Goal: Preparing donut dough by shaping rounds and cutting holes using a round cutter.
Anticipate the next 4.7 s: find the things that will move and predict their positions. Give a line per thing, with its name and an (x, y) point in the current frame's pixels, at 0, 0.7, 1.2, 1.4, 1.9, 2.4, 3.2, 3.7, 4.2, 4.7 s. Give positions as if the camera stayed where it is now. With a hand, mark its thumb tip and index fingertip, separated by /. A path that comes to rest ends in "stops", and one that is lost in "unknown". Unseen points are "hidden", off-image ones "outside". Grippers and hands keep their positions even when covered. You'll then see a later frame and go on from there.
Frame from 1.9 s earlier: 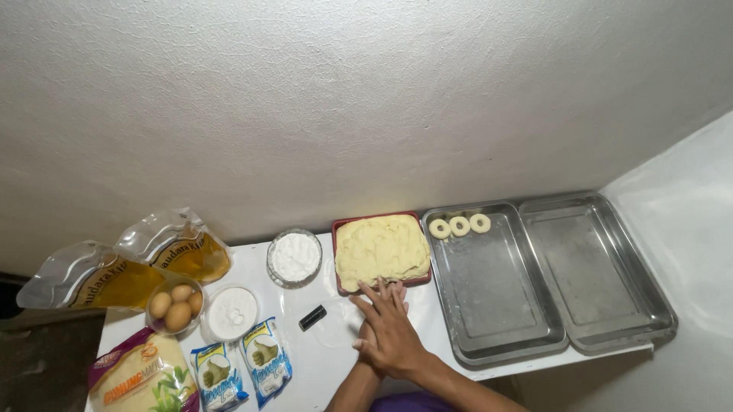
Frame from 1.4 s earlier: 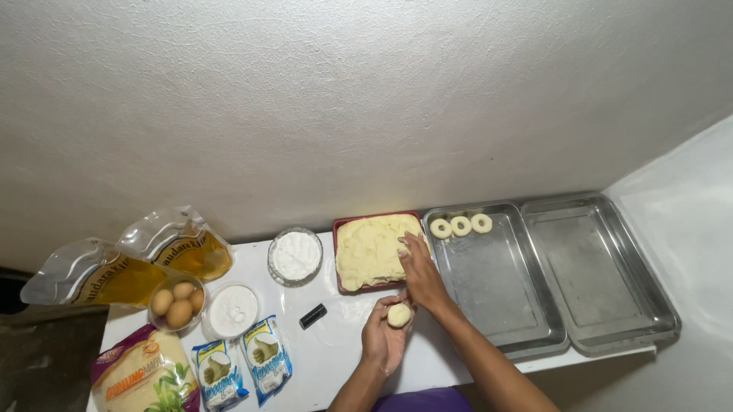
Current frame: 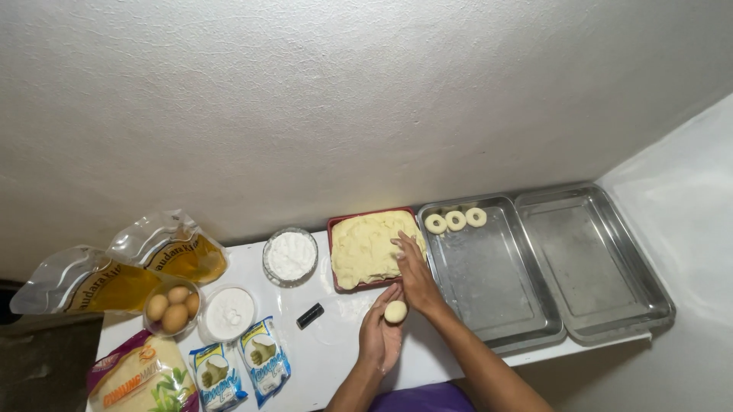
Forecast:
small piece of pale yellow dough: (395, 311) (399, 306) (393, 307) (402, 309) (388, 317) (374, 327) (389, 311) (392, 297) (376, 304) (371, 313)
left hand: (383, 304)/(396, 286) (373, 296)/(402, 284) (372, 297)/(407, 288) (383, 296)/(410, 288) (351, 298)/(375, 272) (343, 294)/(358, 266) (365, 299)/(374, 269) (361, 296)/(386, 274) (341, 297)/(371, 272) (338, 289)/(370, 265)
right hand: (401, 252)/(392, 242) (389, 262)/(393, 241) (385, 272)/(387, 248) (414, 245)/(403, 233) (345, 353)/(347, 300) (374, 325)/(378, 282) (397, 276)/(388, 258) (390, 260)/(392, 237) (366, 297)/(380, 260) (360, 324)/(370, 275)

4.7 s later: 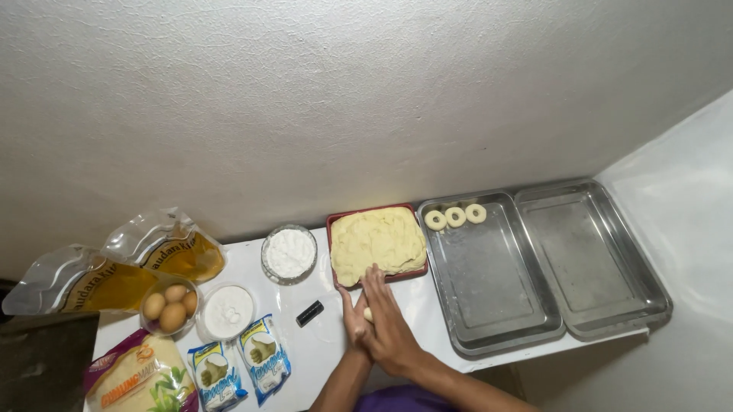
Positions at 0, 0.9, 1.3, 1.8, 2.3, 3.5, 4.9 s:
small piece of pale yellow dough: (369, 314) (388, 296) (392, 302) (387, 311) (388, 303) hidden (381, 310)
left hand: (335, 290)/(368, 265) (370, 287)/(387, 272) (380, 314)/(386, 277) (378, 295)/(395, 287) (375, 296)/(389, 285) (370, 293)/(383, 286) (371, 301)/(376, 280)
right hand: (358, 325)/(367, 275) (414, 252)/(391, 245) (409, 253)/(381, 246) (379, 281)/(376, 247) (383, 263)/(384, 237) (371, 282)/(370, 249) (390, 267)/(375, 256)

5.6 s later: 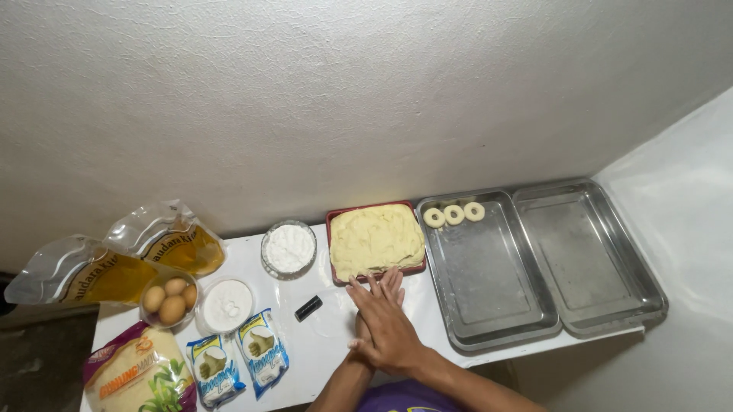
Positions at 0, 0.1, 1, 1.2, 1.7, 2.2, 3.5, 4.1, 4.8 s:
right hand: (347, 341)/(351, 287) (360, 303)/(364, 260) (382, 263)/(389, 233) (351, 333)/(354, 287) (409, 243)/(392, 237) (370, 275)/(372, 248) (359, 302)/(358, 262) (392, 247)/(382, 233) (352, 309)/(350, 264)

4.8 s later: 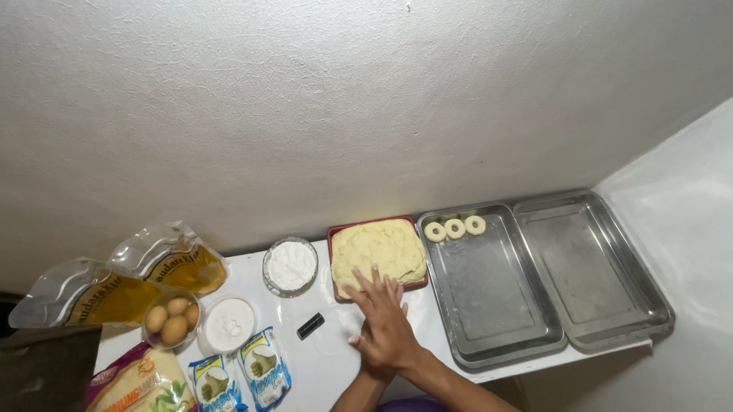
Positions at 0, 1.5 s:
right hand: (350, 326)/(348, 280) (358, 308)/(362, 271)

